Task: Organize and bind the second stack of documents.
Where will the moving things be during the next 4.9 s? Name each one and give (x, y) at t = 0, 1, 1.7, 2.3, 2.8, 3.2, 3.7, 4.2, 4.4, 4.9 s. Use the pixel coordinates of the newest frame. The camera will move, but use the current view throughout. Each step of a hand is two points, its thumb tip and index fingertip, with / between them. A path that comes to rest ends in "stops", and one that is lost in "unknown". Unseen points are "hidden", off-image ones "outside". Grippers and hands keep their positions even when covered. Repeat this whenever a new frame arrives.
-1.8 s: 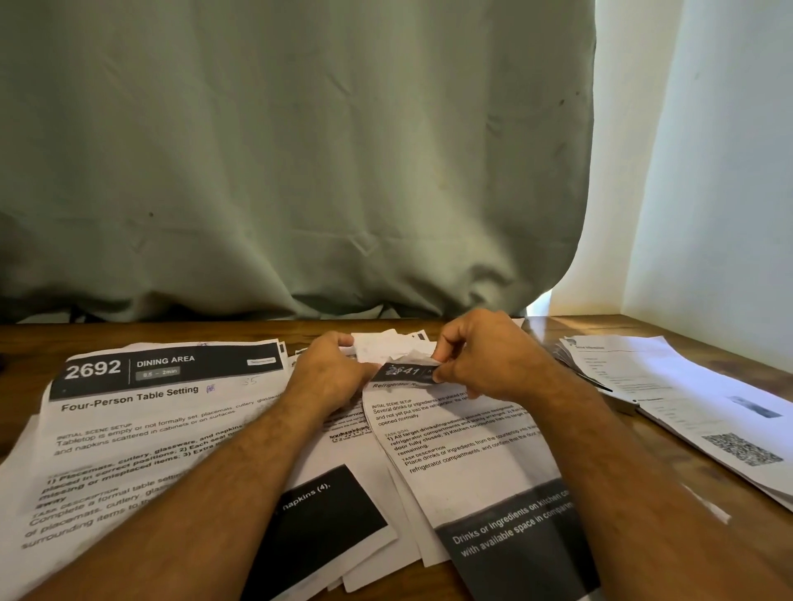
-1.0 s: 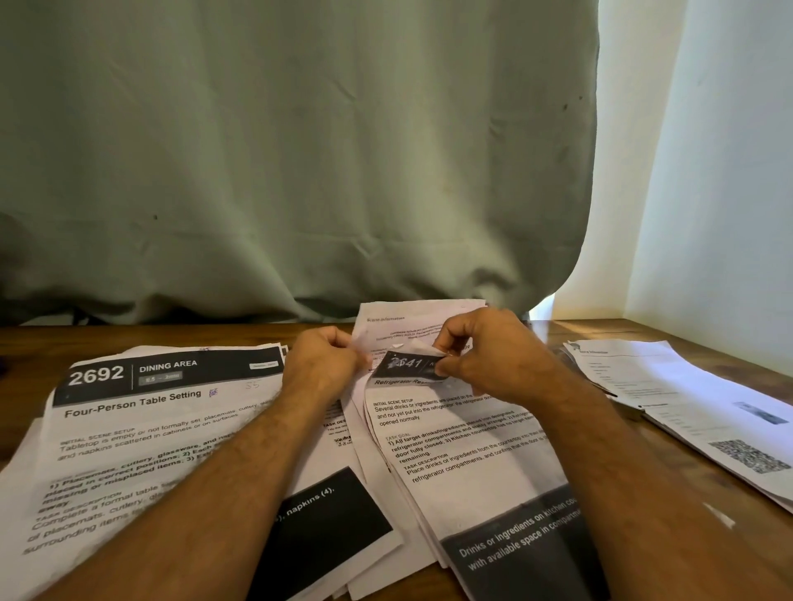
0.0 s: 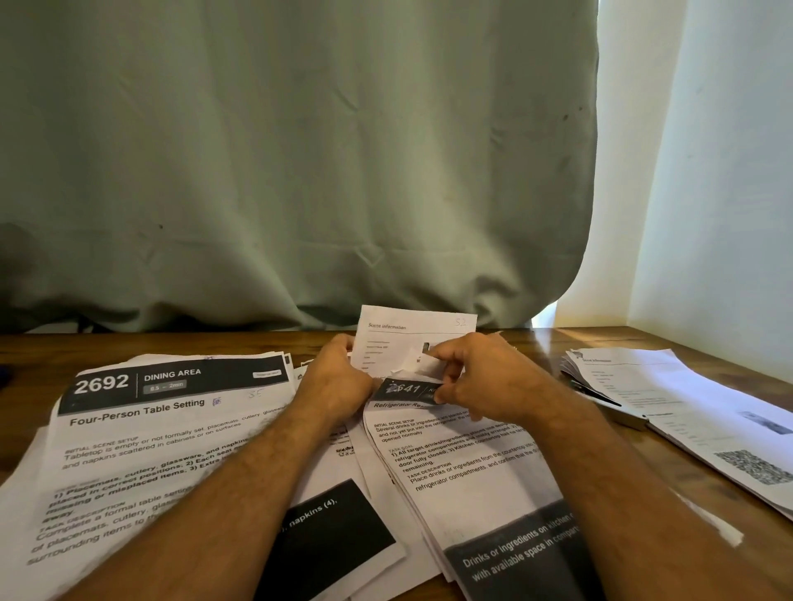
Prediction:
left hand: (393, 374)/(371, 346) (353, 380)/(369, 370) (369, 374)/(370, 377) (367, 387)/(365, 376) (378, 389)/(342, 352) (354, 362)/(358, 361) (354, 356)/(359, 352) (359, 372)/(366, 368) (361, 381)/(367, 387) (364, 365)/(350, 341)
right hand: (433, 394)/(415, 364) (439, 387)/(432, 382) (435, 387)/(418, 342) (429, 405)/(406, 370) (425, 409)/(404, 379) (431, 406)/(405, 334) (423, 428)/(397, 379) (430, 426)/(404, 350) (434, 426)/(411, 338) (425, 428)/(404, 378)

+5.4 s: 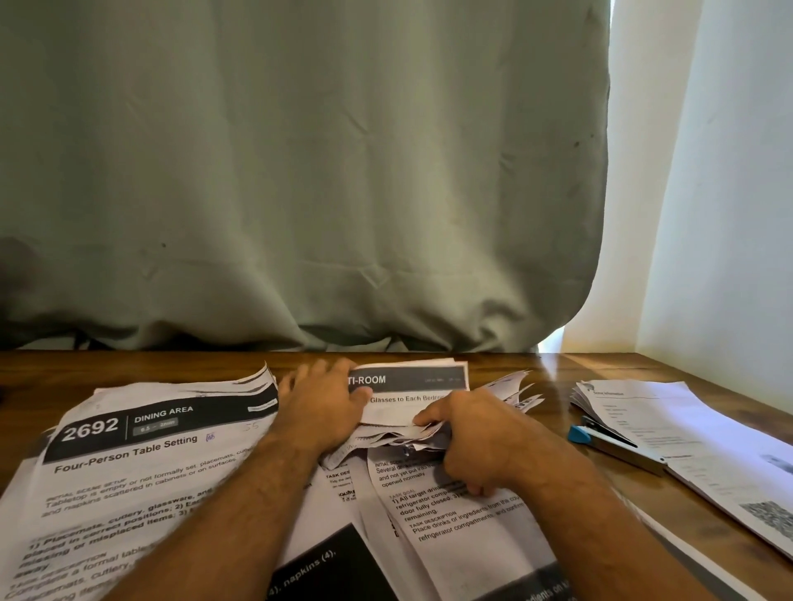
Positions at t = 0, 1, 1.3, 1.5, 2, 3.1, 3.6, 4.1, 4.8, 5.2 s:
document bundle headed 2641 Kitchen: (488, 520) (488, 514) (490, 516) (488, 511) (494, 496) (483, 484) (338, 452) (233, 542) (221, 558) (212, 557)
document headed 2692 Dining Area: (182, 523) (182, 523) (182, 523) (182, 523) (182, 523) (182, 523) (182, 523) (80, 569) (83, 561) (65, 571)
loose pile of white printed sheets: (357, 483) (362, 482) (362, 483) (358, 477) (366, 518) stops
left hand: (370, 379)/(356, 359) (362, 387)/(371, 385) (362, 405)/(369, 404) (361, 352)/(368, 366) (348, 377)/(344, 396) (280, 302)/(312, 292) (180, 456)/(154, 398) (129, 401)/(127, 394) (122, 438)/(96, 402) (101, 400)/(97, 378)
right hand: (433, 468)/(408, 411) (439, 466)/(412, 409) (437, 467)/(411, 409) (447, 453)/(414, 357) (452, 392)/(434, 392) (444, 345)/(436, 335) (290, 307)/(283, 305) (194, 437)/(186, 384) (183, 486)/(157, 472) (181, 493)/(172, 470)

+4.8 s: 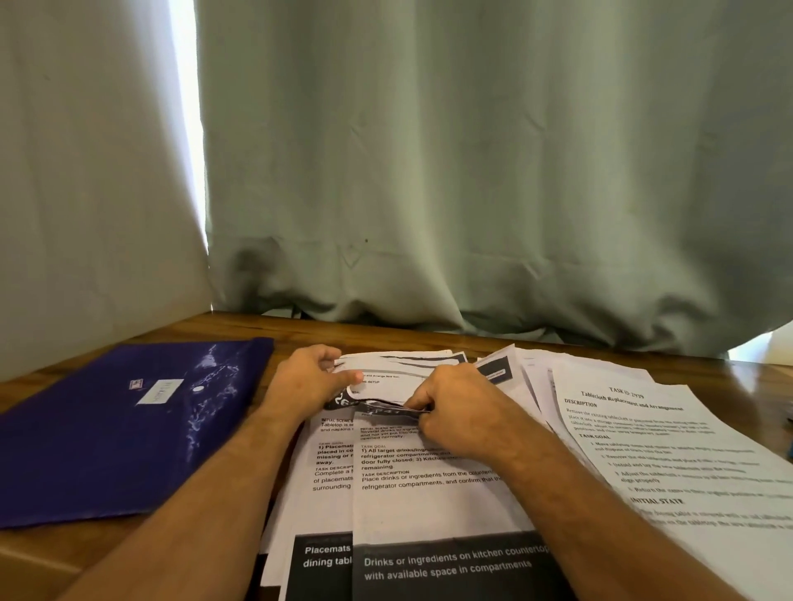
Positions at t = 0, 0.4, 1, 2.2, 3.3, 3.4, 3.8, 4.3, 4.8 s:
document bundle headed 2641 Kitchen: (446, 477) (439, 475) (443, 468) (504, 315) (504, 442) (503, 440) (513, 435) (501, 439) (494, 436)
document headed 2692 Dining Area: (341, 461) (340, 462) (344, 456) (374, 449) stops
stapled white document with thin gray header: (396, 378) (406, 370) (400, 356) (460, 125) (415, 438) (413, 437) (418, 434) (409, 444) hidden
left hand: (366, 380)/(342, 354) (354, 352)/(350, 336) (375, 366)/(372, 346) (369, 38)/(383, 15) (424, 325)/(444, 330) (429, 327)/(447, 328) (424, 316)/(454, 325) (449, 325)/(459, 315) (439, 318)/(452, 316)
right hand: (418, 420)/(396, 407) (417, 424)/(404, 408) (415, 408)/(396, 381) (563, 157)/(537, 143) (491, 331)/(471, 309) (481, 325)/(470, 311) (498, 310)/(496, 314) (480, 315)/(480, 305) (486, 314)/(483, 286)

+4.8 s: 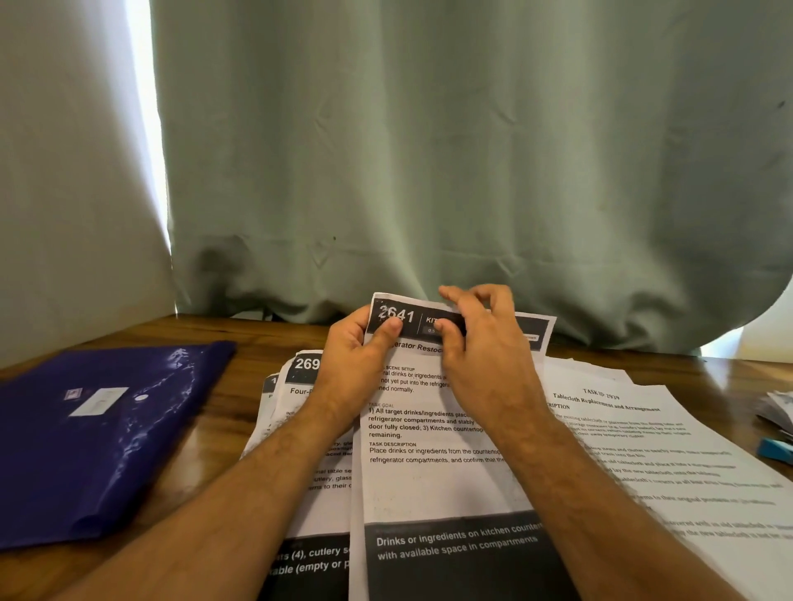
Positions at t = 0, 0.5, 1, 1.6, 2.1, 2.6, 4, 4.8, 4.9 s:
document bundle headed 2641 Kitchen: (452, 444) (442, 452) (443, 487) stops
document headed 2692 Dining Area: (330, 461) (330, 461) (327, 463) (319, 443) (320, 449) (319, 452) (320, 450) (313, 445) (313, 448)
document headed 2758 Water Potted Plants: hidden hidden hidden hidden (365, 381) (369, 381) (370, 361) (355, 352) (358, 349)
left hand: (396, 318)/(409, 316) (376, 304)/(384, 329) (327, 356)/(330, 352) (321, 329)/(325, 336) (329, 352)/(335, 352) (336, 390)/(309, 348) (326, 338)/(331, 335) (305, 312)/(308, 304) (304, 306)/(306, 297)
right hand: (444, 313)/(443, 283) (434, 339)/(434, 335) (414, 421)/(414, 415) (415, 407)/(398, 383) (408, 419)/(388, 395) (409, 419)/(388, 399) (410, 377)/(392, 371) (404, 377)/(397, 367) (403, 379)/(396, 369)

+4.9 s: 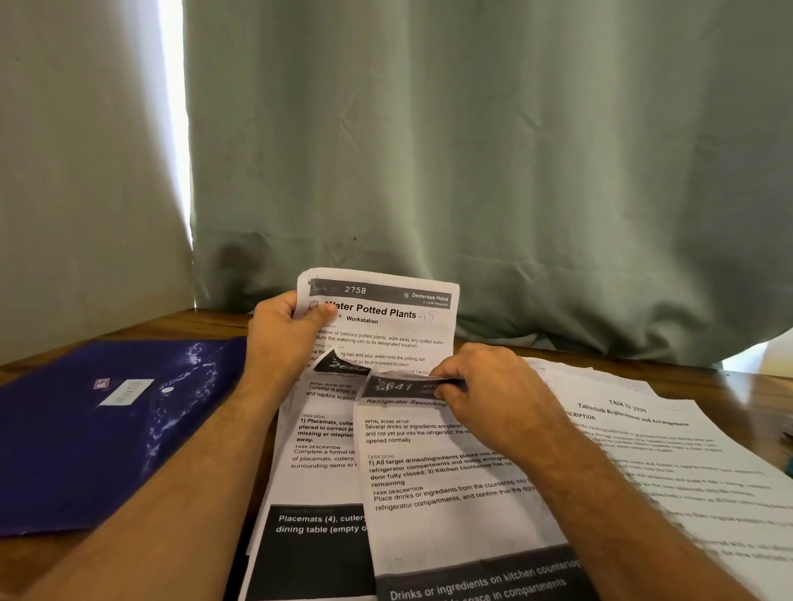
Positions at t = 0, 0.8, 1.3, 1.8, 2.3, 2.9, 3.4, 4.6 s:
document bundle headed 2641 Kitchen: (461, 488) (463, 459) (539, 450) (653, 320) (543, 446) (541, 441) (540, 434) (516, 357)
document headed 2692 Dining Area: (341, 446) (394, 436) stops
document headed 2758 Water Potted Plants: (382, 349) (411, 155) (463, 148) (462, 344) (438, 426) hidden hidden hidden
left hand: (330, 305)/(333, 296) (319, 45)/(308, 40) outside (441, 226)/(449, 215) (459, 329)/(479, 333) (485, 317)/(501, 333) (480, 328)/(487, 328) (474, 340)/(485, 338)
right hand: (427, 380)/(420, 370) (451, 352)/(445, 317) (578, 297)/(566, 282) (715, 114)/(693, 90) (542, 326)/(525, 317) (551, 324)/(543, 290) (553, 332)/(573, 281) (573, 368)/(561, 348)

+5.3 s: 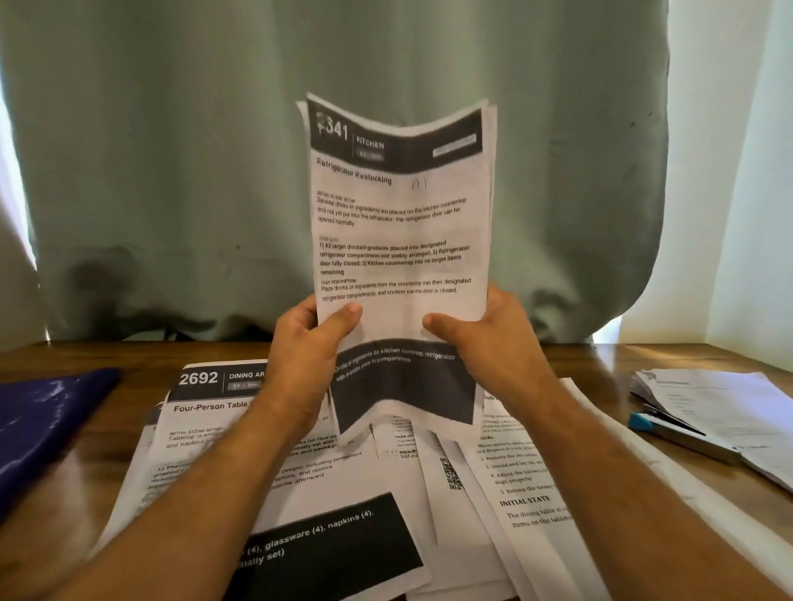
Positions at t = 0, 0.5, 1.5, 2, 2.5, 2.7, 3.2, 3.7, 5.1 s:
document bundle headed 2641 Kitchen: (399, 273) (401, 302) (402, 289) (403, 305) (401, 298) (401, 303) (398, 338) (415, 382) (395, 460)
left hand: (358, 304)/(362, 290) (359, 319)/(366, 308) (348, 306)/(354, 301) (367, 337)/(360, 322) (364, 335)/(358, 322) (364, 337)/(360, 324) (364, 372)/(370, 356) (372, 391)/(381, 395) (299, 325)/(321, 336)
right hand: (426, 315)/(432, 282) (439, 307)/(442, 292) (450, 295)/(456, 285) (433, 321)/(439, 304) (436, 318)/(444, 302) (434, 322)/(440, 305) (443, 335)/(441, 318) (470, 348)/(469, 352) (452, 333)/(438, 349)

